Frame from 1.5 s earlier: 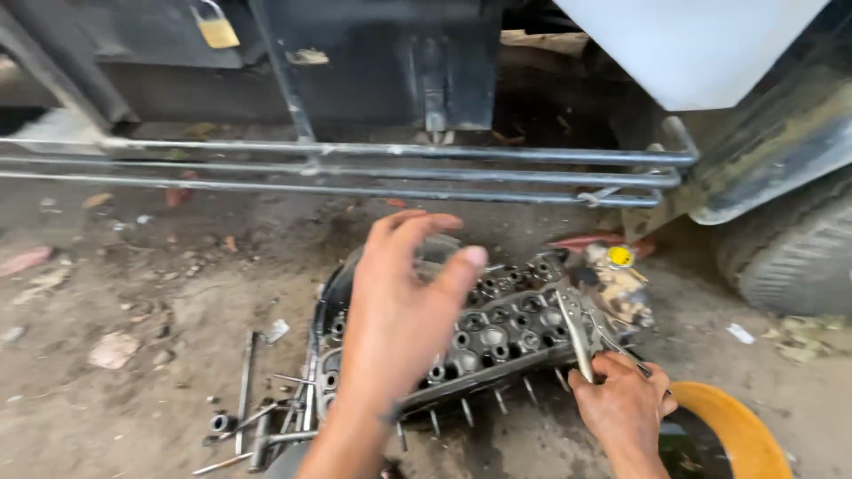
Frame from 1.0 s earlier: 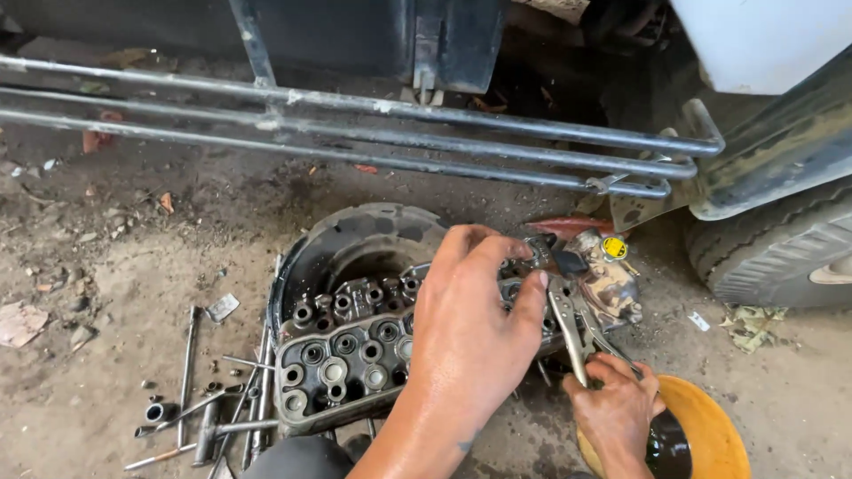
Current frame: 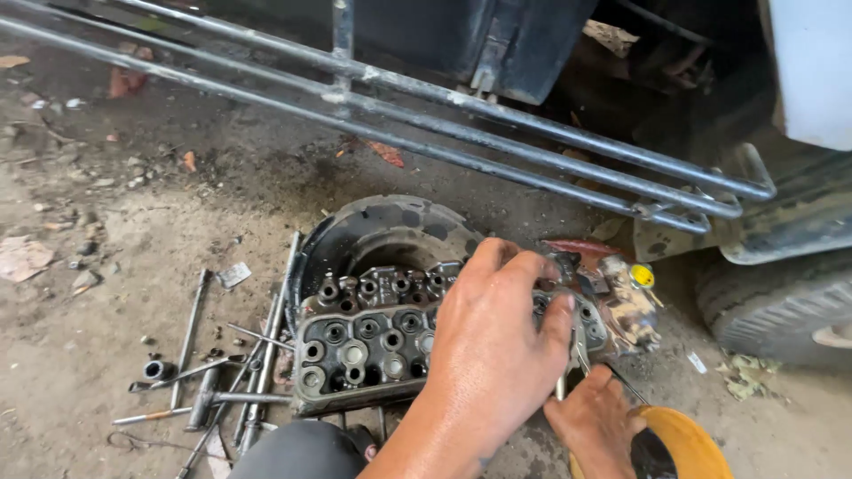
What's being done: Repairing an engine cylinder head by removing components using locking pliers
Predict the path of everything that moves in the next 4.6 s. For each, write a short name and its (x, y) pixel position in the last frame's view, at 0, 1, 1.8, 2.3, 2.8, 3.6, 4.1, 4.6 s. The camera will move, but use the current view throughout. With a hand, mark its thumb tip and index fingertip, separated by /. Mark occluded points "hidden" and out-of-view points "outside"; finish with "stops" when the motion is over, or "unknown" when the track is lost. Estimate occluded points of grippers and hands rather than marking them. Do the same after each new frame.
metal locking pliers: (578, 351) (587, 354) (590, 373) (601, 374) (616, 364) (621, 355) (588, 365) (592, 370)
left hand: (565, 299)/(548, 279) (561, 313)/(544, 291) (619, 319)/(608, 293) (615, 295)/(604, 275) (612, 307)/(606, 289) (579, 271)/(573, 270) (611, 295)/(611, 291) (612, 268)/(619, 268)
right hand: (549, 390)/(591, 382) (594, 407)/(617, 393) (593, 409)/(604, 392) (616, 417)/(616, 391) (624, 406)/(625, 384) (635, 406)/(646, 394) (602, 419)/(606, 401) (593, 402)/(607, 401)

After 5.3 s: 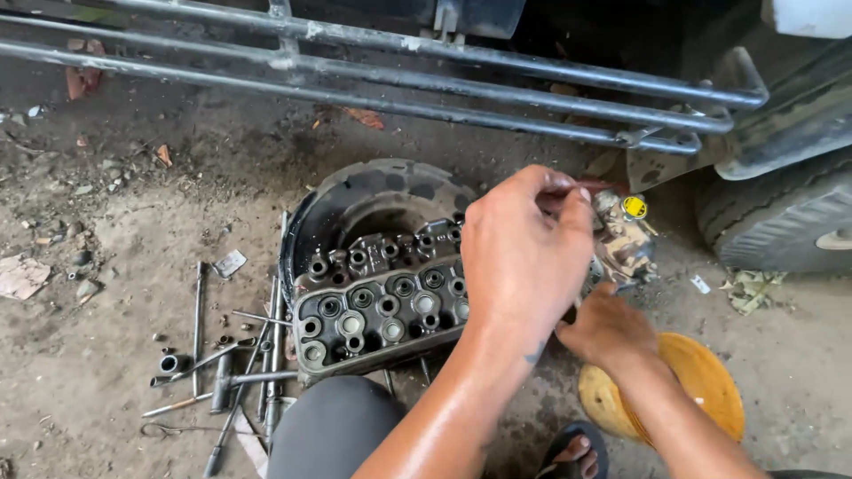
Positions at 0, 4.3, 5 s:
left hand: (576, 201)/(581, 199) (618, 293)/(625, 279) (604, 302)/(609, 279)
right hand: (557, 325)/(600, 305) (612, 331)/(601, 308) (597, 345)/(597, 322)

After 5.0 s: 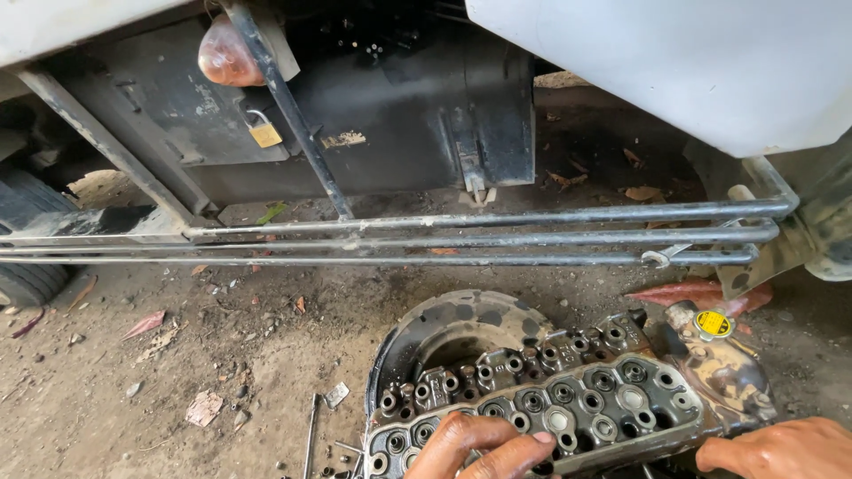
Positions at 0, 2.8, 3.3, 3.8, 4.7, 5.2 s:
metal locking pliers: hidden (610, 464) (587, 439) (569, 420) (735, 238) (706, 230)
left hand: (547, 458)/(557, 432) outside unknown

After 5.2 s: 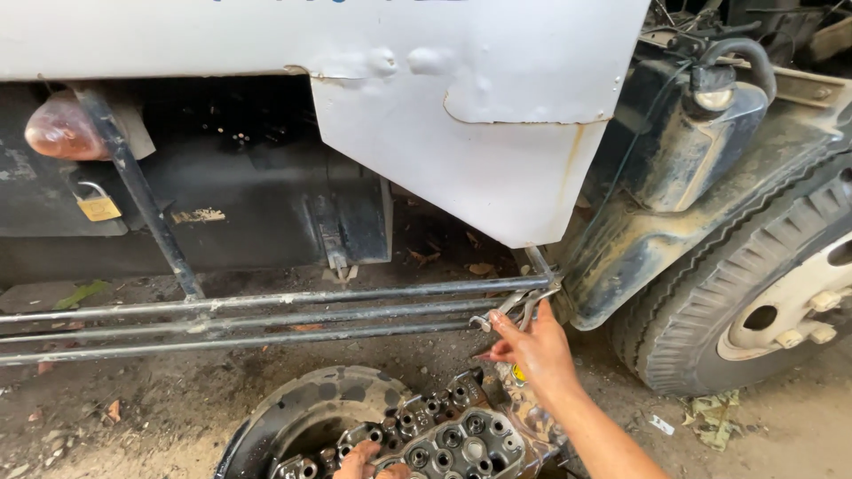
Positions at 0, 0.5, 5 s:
left hand: (394, 457)/(384, 447) outside/(406, 476) unknown
right hand: (493, 320)/(538, 300) (517, 341)/(543, 303) unknown

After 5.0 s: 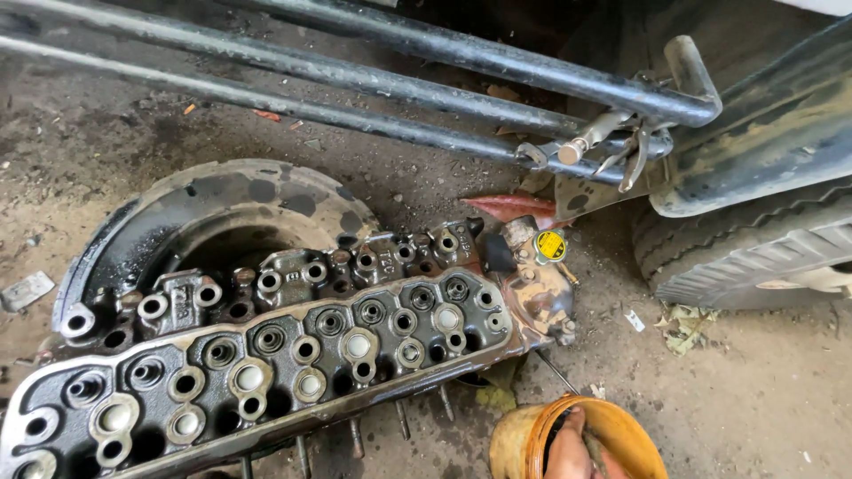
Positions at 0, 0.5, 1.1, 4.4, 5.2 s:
yellow sponge: hidden (603, 463) (613, 458) (487, 345) (459, 278)

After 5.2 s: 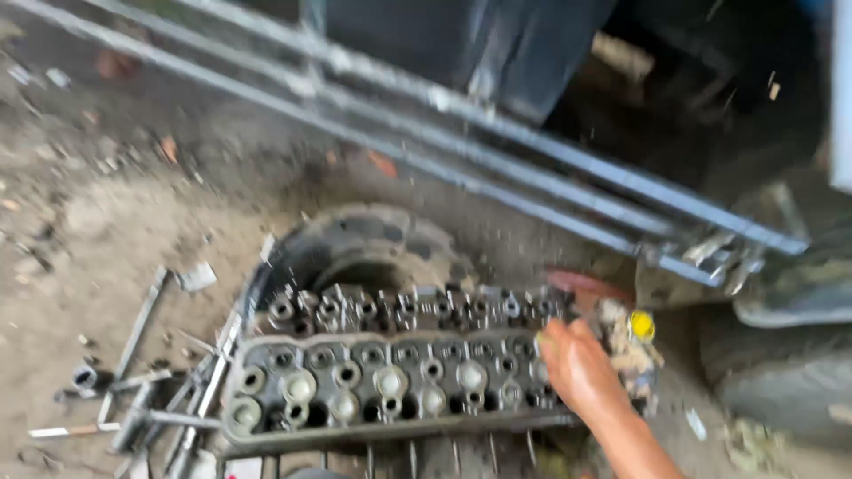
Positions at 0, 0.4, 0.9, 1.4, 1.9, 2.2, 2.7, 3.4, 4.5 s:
yellow sponge: (545, 342) (596, 337) (580, 316) (573, 350) (547, 333) (528, 347) (538, 330) (551, 306) (510, 327)
right hand: (548, 348)/(546, 343) (590, 340)/(592, 337) (578, 327)/(573, 307) (577, 346)/(576, 361) (539, 353)/(535, 333) (528, 351)/(525, 329) (556, 326)/(542, 320) (562, 318)/(546, 311) (513, 345)/(503, 325)

